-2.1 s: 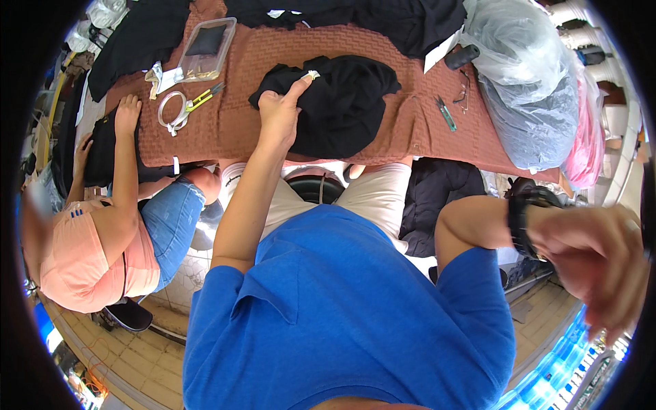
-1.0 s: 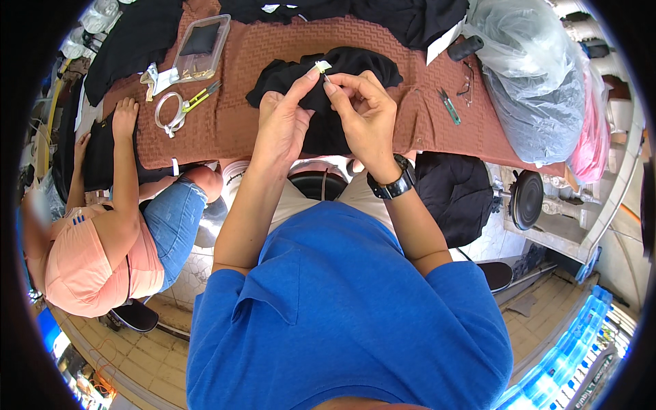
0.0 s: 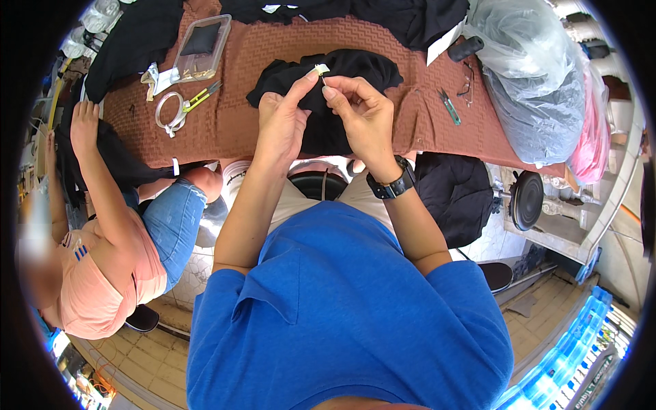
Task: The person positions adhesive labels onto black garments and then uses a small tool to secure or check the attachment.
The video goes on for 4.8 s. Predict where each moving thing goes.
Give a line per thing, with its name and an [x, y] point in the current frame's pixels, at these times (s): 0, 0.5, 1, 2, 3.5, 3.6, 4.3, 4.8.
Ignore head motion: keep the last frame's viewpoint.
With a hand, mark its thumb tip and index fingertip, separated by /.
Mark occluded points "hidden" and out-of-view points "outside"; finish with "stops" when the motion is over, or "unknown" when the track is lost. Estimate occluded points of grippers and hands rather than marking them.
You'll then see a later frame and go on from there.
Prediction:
sewing needle with black thread: [323, 80] [323, 63] [323, 68] [324, 78] [614, 216] [616, 218] [325, 81] [324, 81]
left hand: [314, 74]/[309, 91] [321, 76]/[299, 103] [297, 67]/[291, 82] [312, 73]/[317, 80] [295, 74]/[275, 78] [296, 73]/[278, 78] [315, 73]/[311, 89] [314, 77]/[306, 90]
right hand: [326, 88]/[328, 81] [331, 61]/[332, 49] unknown

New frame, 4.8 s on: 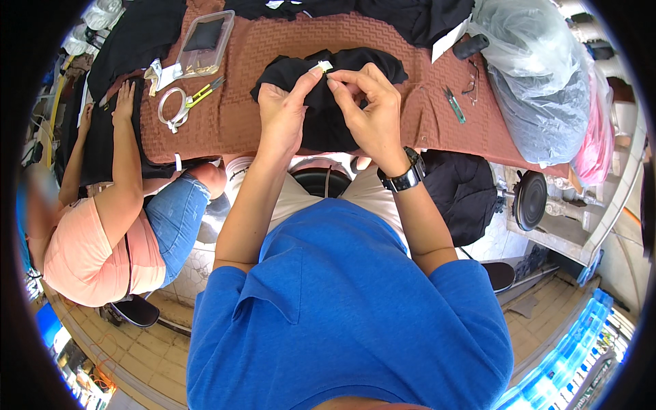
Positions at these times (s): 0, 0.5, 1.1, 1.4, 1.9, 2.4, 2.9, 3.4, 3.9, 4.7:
black garment with white label: [326, 99] [326, 100] [336, 93] [321, 80] [326, 99] [328, 98] [323, 106] [334, 96] stops
sewing needle with black thread: [327, 76] [326, 81] hidden hidden hidden hidden [317, 95] [516, 74] [613, 224] hidden
left hand: [317, 72]/[309, 85] [323, 72]/[307, 69] [318, 64]/[305, 55] [289, 70]/[326, 91] [298, 100]/[306, 94] [308, 100]/[311, 99] [314, 104]/[316, 105] [322, 103]/[317, 104] [314, 98]/[310, 100] [312, 73]/[315, 73]
right hand: [334, 85]/[333, 76] [334, 85]/[334, 79] [333, 42]/[337, 50] [320, 103]/[320, 92] [345, 91]/[356, 86] [347, 96]/[357, 87] [326, 93]/[330, 88] [585, 113]/[579, 83] [616, 263]/[623, 280] [575, 335]/[582, 321]

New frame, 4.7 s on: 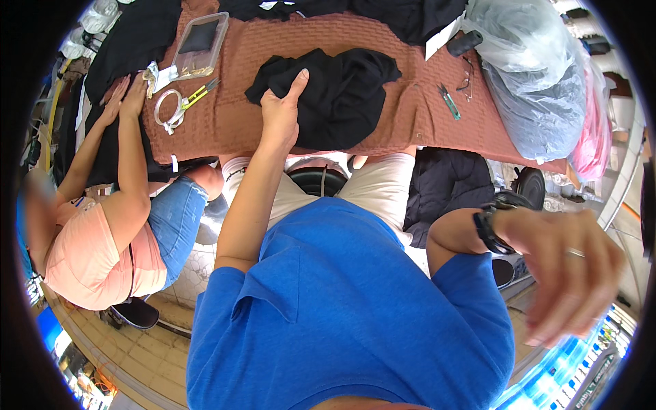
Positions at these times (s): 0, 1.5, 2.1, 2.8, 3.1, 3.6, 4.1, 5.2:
sewing needle with black thread: hidden [353, 59] [324, 71] [324, 73] [323, 71] [323, 70] [318, 67] [317, 73]
left hand: [303, 74]/[307, 73] [311, 59]/[318, 66] [309, 65]/[320, 69] [309, 66]/[319, 70] [311, 66]/[320, 68] [309, 67]/[321, 69] [305, 68]/[316, 67] [291, 78]/[316, 77]
right hand: [575, 328]/[582, 313] [354, 66]/[360, 64] [326, 81]/[328, 74] [325, 83]/[327, 75] [325, 81]/[325, 75] [323, 79]/[325, 72] [321, 77]/[322, 74] [320, 82]/[327, 79]

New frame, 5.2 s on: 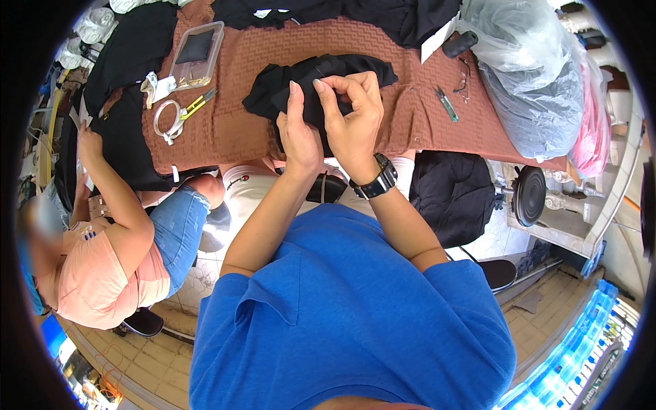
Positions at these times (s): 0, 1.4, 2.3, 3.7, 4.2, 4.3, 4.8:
black garment with white label: [316, 105] [328, 110] [318, 108] [330, 101] stops
sewing needle with black thread: [315, 80] [313, 63] [318, 96] hidden hidden hidden [366, 17]
left hand: [289, 86]/[314, 84] [322, 84]/[320, 80] [315, 80]/[319, 77] [325, 109]/[323, 106] [323, 114]/[320, 110] [325, 111]/[322, 107] [297, 84]/[311, 90]
right hand: [318, 89]/[324, 86] [322, 64]/[327, 61] [325, 105]/[330, 101] unknown

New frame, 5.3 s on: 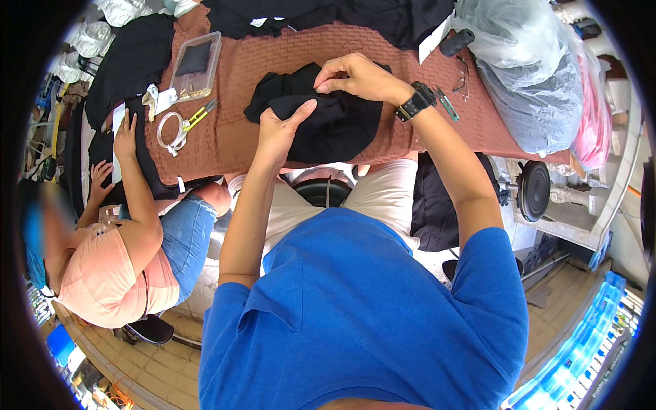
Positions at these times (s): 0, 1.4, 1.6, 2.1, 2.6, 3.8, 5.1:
green thread snips: [447, 104] [425, 91] [322, 117] [287, 131] [289, 129] [300, 145] [457, 107]
sewing needle with black thread: [316, 90] [274, 91] [272, 94] [274, 101] [277, 99] [272, 96] [208, 126]
left hand: [314, 102]/[312, 101] [274, 91]/[270, 93] [268, 91]/[269, 93] [265, 97]/[268, 97] [270, 98]/[275, 100] [265, 93]/[269, 95] [195, 142]/[199, 139]
right hand: [322, 90]/[317, 86] [416, 83]/[422, 89] [320, 99]/[316, 102] [287, 103]/[274, 127] [289, 101]/[279, 122] [302, 113]/[292, 128] [424, 94]/[415, 94]

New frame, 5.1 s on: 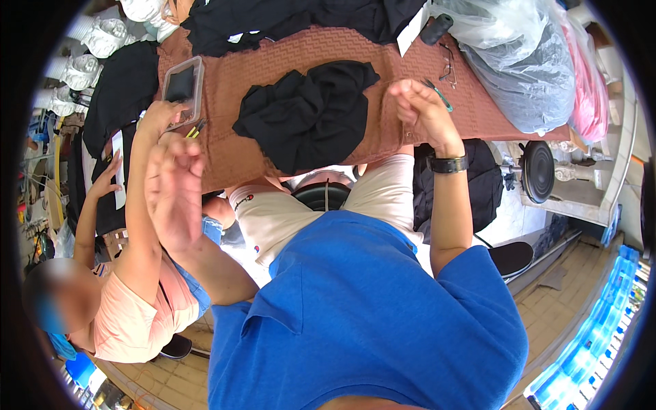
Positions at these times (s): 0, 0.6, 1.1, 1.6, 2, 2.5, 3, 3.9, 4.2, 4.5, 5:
sewing needle with black thread: [191, 149] [250, 161] [413, 84] [329, 120] [325, 119] [318, 113] [316, 115] [326, 130] [323, 119] [321, 117] [312, 129]
left hand: [180, 165]/[184, 161] [199, 183]/[203, 182] [128, 301]/[130, 306] [309, 135]/[312, 100] [320, 136]/[326, 96] [312, 122]/[310, 118] [308, 123]/[305, 120] [320, 130]/[318, 130] [320, 127]/[323, 114] [320, 123]/[317, 113] [318, 137]/[312, 133]
right hand: [405, 87]/[396, 88] [339, 140]/[331, 151] [414, 87]/[411, 90] [338, 119]/[334, 102] [332, 124]/[325, 118] [325, 121]/[321, 115] [323, 123]/[321, 119] [332, 137]/[330, 132] [327, 125]/[327, 119] [322, 126]/[322, 121] [320, 130]/[318, 127]

